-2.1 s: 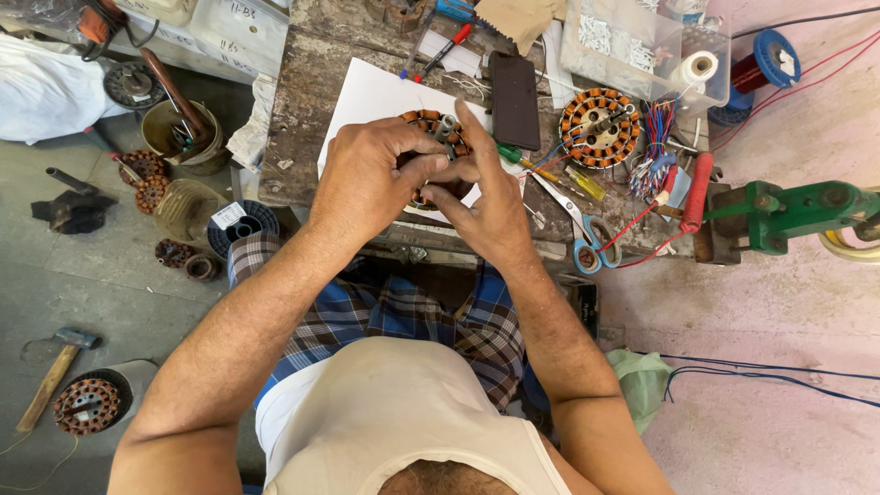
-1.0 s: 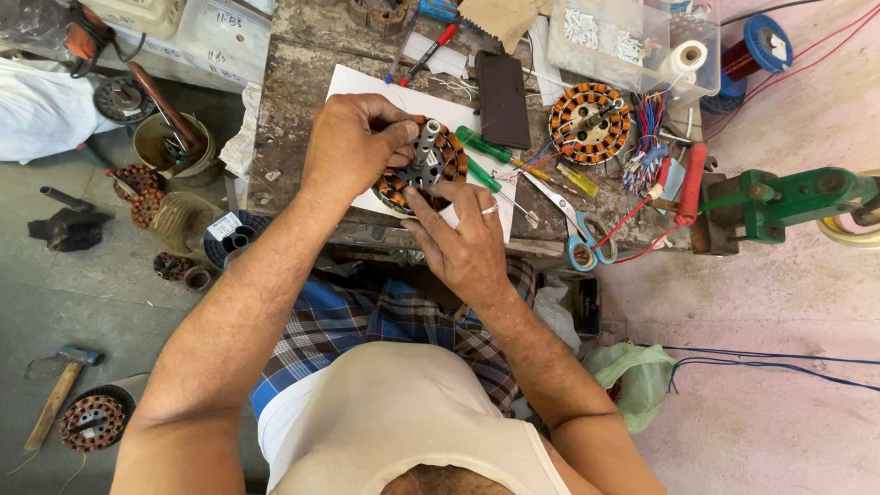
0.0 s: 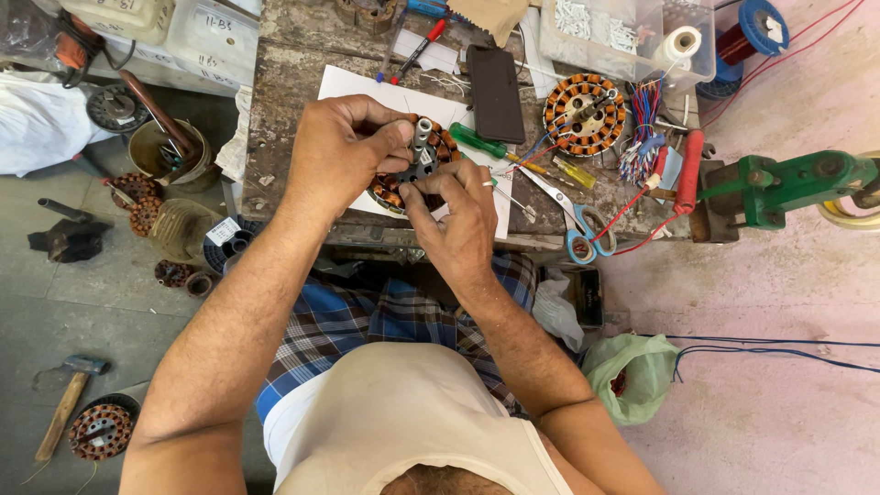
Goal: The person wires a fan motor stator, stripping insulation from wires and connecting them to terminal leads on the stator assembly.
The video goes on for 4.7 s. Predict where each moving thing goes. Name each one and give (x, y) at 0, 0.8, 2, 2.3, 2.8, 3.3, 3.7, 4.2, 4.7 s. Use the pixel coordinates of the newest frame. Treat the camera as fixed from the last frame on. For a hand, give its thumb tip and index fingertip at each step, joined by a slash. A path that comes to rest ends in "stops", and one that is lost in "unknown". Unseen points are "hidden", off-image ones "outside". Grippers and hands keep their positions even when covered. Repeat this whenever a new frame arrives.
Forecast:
copper-wound fan stator with dark hub: (415, 164) (412, 165) (405, 164) (407, 166) (317, 165) (355, 162) (386, 160) (426, 157) (426, 157)
light green plastic bag: (631, 375) (631, 375) (631, 375) (631, 375) (631, 375) (580, 245) (636, 326) (653, 367) (653, 367)
left hand: (408, 127)/(406, 126) (392, 102)/(393, 100) (418, 195)/(414, 184) (418, 198)/(413, 186) (288, 206)/(279, 189) (230, 252)/(218, 240) (221, 254)/(209, 240) (240, 260)/(226, 246) (268, 281)/(251, 264)
right hand: (404, 192)/(420, 196) (429, 213)/(438, 199) (498, 269)/(507, 260) (445, 226)/(445, 208) (465, 254)/(474, 237) (593, 258)/(595, 250) (616, 300)/(622, 296) (666, 216)/(675, 210) (626, 157)/(636, 152)

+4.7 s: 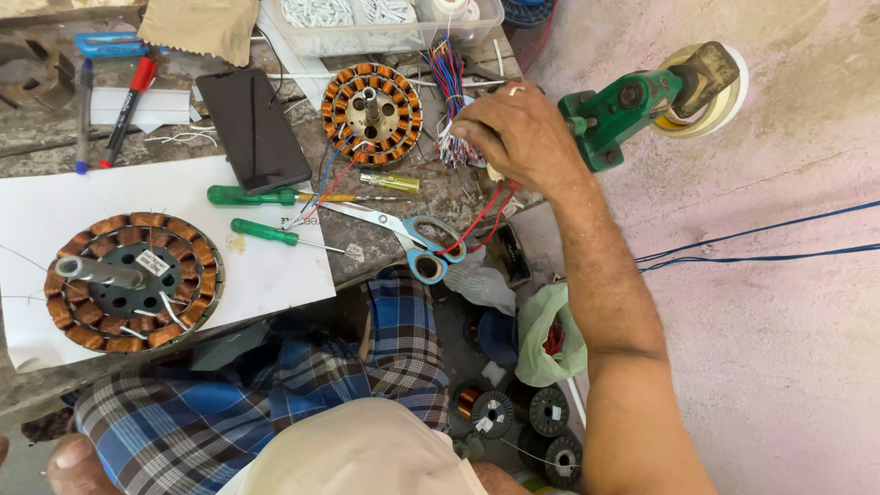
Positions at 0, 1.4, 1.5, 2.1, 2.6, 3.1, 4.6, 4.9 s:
copper-wound fan stator with dark hub: (133, 282) (133, 282) (133, 282) (133, 282) (133, 282) (133, 282) (133, 282) (195, 271)
set of red, blue and black lead wires: hidden hidden hidden (422, 295) (311, 375) (286, 381) (237, 396) (191, 407)
left hand: (125, 423)/(91, 418) (458, 163)/(467, 135) (458, 164)/(467, 134) (377, 255)/(396, 225) (316, 336)/(344, 318) (307, 384)/(309, 369) (265, 354)/(274, 346) (214, 362)/(220, 349)
right hand: (453, 136)/(463, 125) (469, 160)/(477, 154) (468, 171)/(477, 163) (453, 368)/(469, 371) (391, 366)/(392, 330) (322, 359)/(322, 347) (373, 276)/(357, 234) (315, 250)/(299, 179)

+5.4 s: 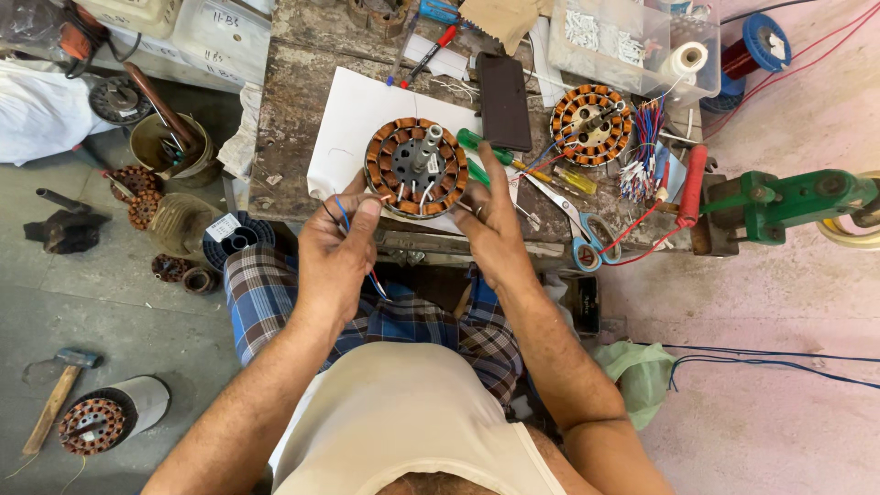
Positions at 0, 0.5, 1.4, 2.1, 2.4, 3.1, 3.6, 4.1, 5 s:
set of red, blue and black lead wires: (357, 247) (373, 215) (399, 187) (405, 194) (399, 195) stops
left hand: (372, 205)/(375, 211) (405, 204)/(406, 196) (417, 189)/(415, 176) (415, 207)/(412, 184) (412, 199)/(409, 180) (405, 199)/(402, 179) stops
right hand: (457, 215)/(484, 143) (448, 189)/(450, 174) (434, 174)/(441, 167) (431, 170)/(435, 168) (426, 172)/(433, 166) (418, 196)/(422, 186) (425, 193)/(430, 183) (422, 174)/(424, 163) (426, 194)/(429, 184)

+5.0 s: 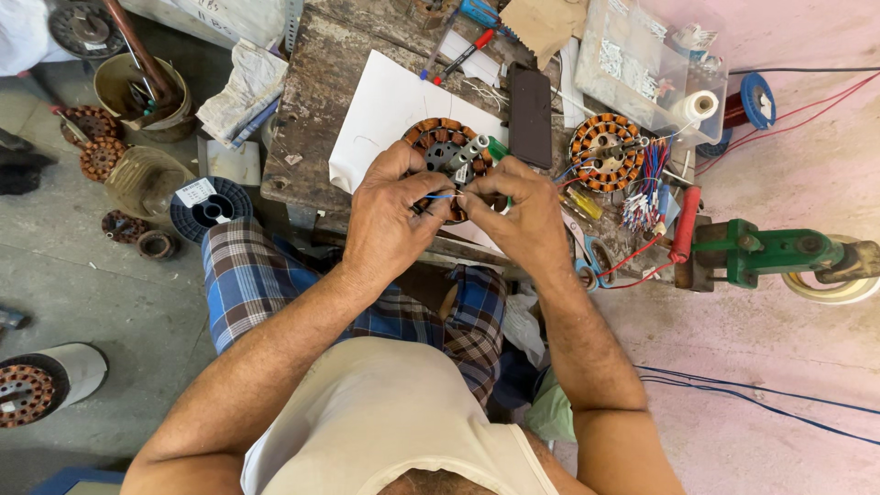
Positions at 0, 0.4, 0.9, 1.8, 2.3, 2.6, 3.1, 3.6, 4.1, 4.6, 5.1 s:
blue-handled scissors: (582, 245) (582, 245) (582, 245) (582, 245) (582, 245) (582, 245) (582, 245) (585, 239) (590, 241) (599, 233) (551, 233)
right hand: (464, 198)/(468, 189) (465, 188)/(468, 177) (464, 200)/(467, 189) (466, 193)/(470, 181) (466, 205)/(469, 193) (467, 183)/(474, 172) (560, 233)/(565, 221) (590, 275)/(593, 238) (604, 276)/(598, 230) (584, 281)/(597, 218) (551, 285)/(547, 223)

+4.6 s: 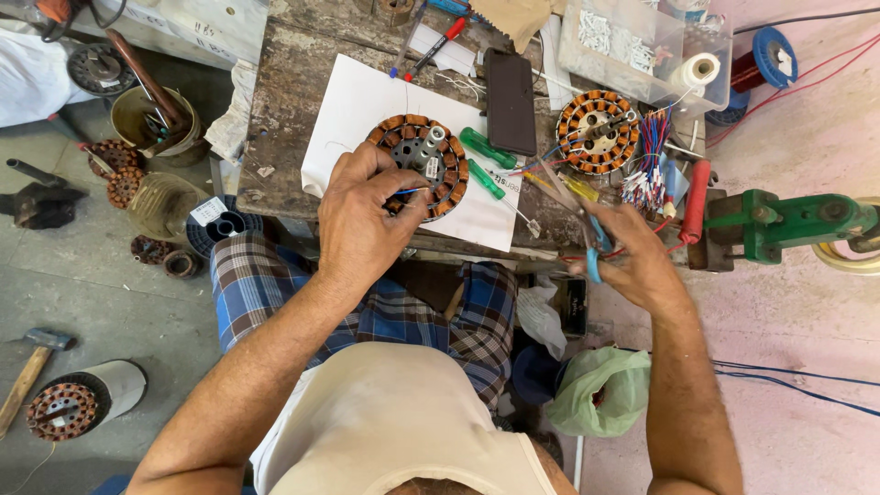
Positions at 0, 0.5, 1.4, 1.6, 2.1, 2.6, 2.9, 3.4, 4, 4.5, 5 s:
blue-handled scissors: (582, 217) (520, 220) (515, 213) (515, 214) (557, 227) (528, 211) (543, 232) stops
left hand: (425, 198)/(418, 184) (423, 200)/(417, 182) (424, 200)/(416, 185) (424, 200)/(417, 184) (425, 202)/(415, 184) (414, 200)/(412, 186) (417, 200)/(412, 185) (406, 199)/(401, 182) (409, 202)/(403, 180) stops
right hand: (574, 269)/(583, 201) (535, 275)/(524, 210) (542, 262)/(524, 205) (541, 266)/(524, 206) (553, 278)/(558, 203) (558, 260)/(531, 199) (471, 211)/(472, 189) (426, 179)/(434, 200) (420, 190)/(427, 179) (425, 193)/(434, 182) (430, 187)/(434, 191)

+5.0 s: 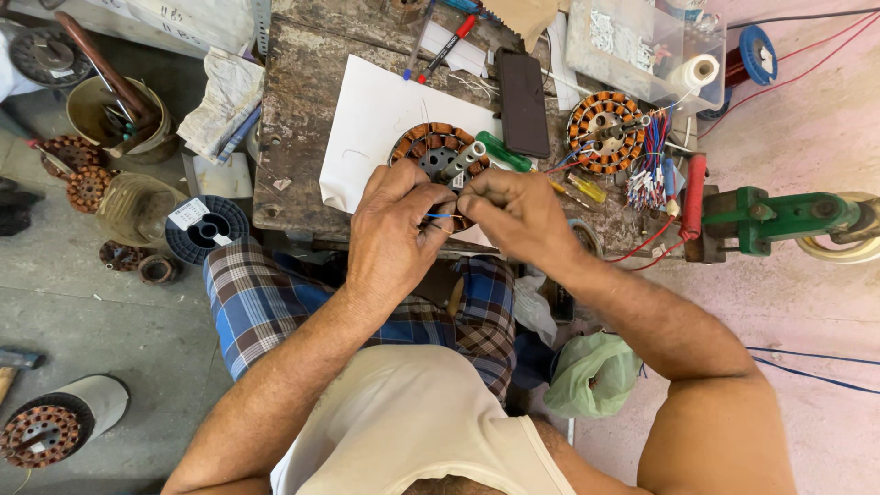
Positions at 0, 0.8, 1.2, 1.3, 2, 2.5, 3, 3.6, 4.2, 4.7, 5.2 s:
set of red, blue and black lead wires: (436, 216) (437, 215) (435, 203) (436, 201) (436, 226) (442, 249) (450, 251) (409, 269) (401, 268) (397, 280) (396, 279)
left hand: (453, 217)/(447, 197) (452, 218)/(447, 197) (458, 217)/(446, 184) (451, 211)/(446, 185) (421, 205)/(429, 202) (429, 211)/(433, 209) (457, 268)/(447, 251) (420, 218)/(417, 209) (431, 214)/(429, 196) (437, 209)/(437, 195) (438, 209)/(438, 195)
right hand: (467, 201)/(469, 203) (464, 201)/(466, 198) (488, 195)/(481, 189) (487, 199)/(482, 185) (477, 221)/(477, 201) (469, 262)/(474, 240) (468, 246)/(473, 231) (461, 231)/(453, 213) (470, 213)/(465, 204) (457, 201)/(464, 192) (454, 195)/(458, 182)

